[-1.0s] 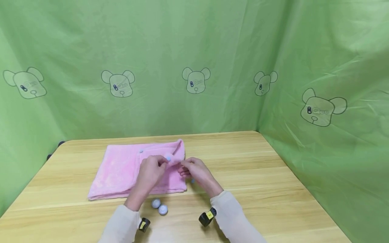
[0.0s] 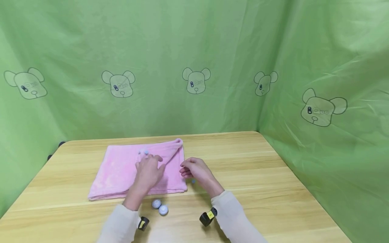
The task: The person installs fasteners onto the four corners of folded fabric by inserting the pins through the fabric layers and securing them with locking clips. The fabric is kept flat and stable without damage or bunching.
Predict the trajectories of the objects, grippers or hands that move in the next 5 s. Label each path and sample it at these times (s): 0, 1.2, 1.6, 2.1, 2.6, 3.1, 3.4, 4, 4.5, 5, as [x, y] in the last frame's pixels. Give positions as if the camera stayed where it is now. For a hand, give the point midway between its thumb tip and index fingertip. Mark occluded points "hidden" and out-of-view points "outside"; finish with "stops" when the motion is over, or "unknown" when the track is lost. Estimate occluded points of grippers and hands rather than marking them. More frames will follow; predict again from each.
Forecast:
small blue fastener pin: hidden hidden hidden hidden [202, 179] [200, 180] [198, 177] [185, 171] [182, 170] [179, 173]
left hand: [174, 163] [175, 173] [183, 173] [182, 170] stops
right hand: [191, 164] [188, 174] [188, 171] [191, 166] [207, 168] [210, 178] [209, 174] [195, 172] [193, 172] [189, 174]

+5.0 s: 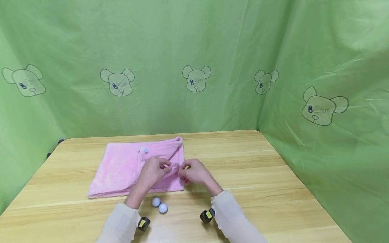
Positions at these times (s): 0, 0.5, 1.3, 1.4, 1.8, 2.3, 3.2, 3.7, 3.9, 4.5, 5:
round blue locking clip: [156, 201] [156, 201] [156, 201] [156, 201] [156, 201] [156, 201] [156, 201] [160, 195] [161, 192] [165, 185] [165, 168]
round blue locking clip: [163, 208] [163, 208] [163, 208] [163, 208] [163, 208] [163, 208] [164, 209] [166, 202] stops
left hand: [182, 167] [183, 168] [184, 169] [184, 170] [184, 170] [185, 170] [172, 201] [174, 201] [172, 199] [174, 184] [178, 169]
right hand: [189, 173] [188, 172] [186, 164] [185, 166] stops

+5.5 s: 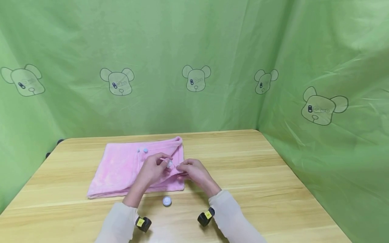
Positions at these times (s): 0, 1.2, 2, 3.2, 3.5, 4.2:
round blue locking clip: [170, 164] [174, 164] [174, 164] [173, 162] [158, 153] [146, 147]
left hand: [181, 160] [183, 162] [183, 163] [178, 166] [165, 154] [158, 153]

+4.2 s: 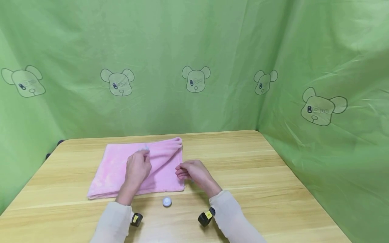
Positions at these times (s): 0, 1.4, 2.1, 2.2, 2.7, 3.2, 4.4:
left hand: [158, 154] [177, 184] [175, 182] [175, 179] [181, 177] [184, 174] [179, 170]
right hand: [187, 166] [188, 166] [185, 168] [184, 171] [187, 172] [187, 172] [201, 178]

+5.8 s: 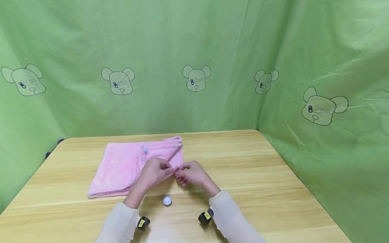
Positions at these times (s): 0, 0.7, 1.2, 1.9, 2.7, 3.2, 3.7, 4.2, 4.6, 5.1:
round blue locking clip: [167, 200] [167, 200] [167, 200] [167, 200] [167, 200] [167, 200] [166, 202] [173, 182] [167, 165] [166, 165]
left hand: [183, 170] [183, 172] [183, 172] [184, 173] [182, 172] [181, 191] [182, 199] [183, 186] [184, 167] [180, 162]

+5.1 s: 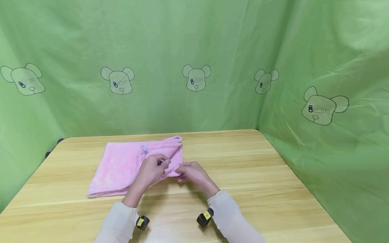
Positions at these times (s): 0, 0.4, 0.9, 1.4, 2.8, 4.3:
round blue locking clip: [166, 164] [168, 165] [170, 166] [172, 166] [175, 169] [177, 178]
left hand: [180, 162] [179, 161] [181, 163] [184, 164] [185, 167] [153, 151]

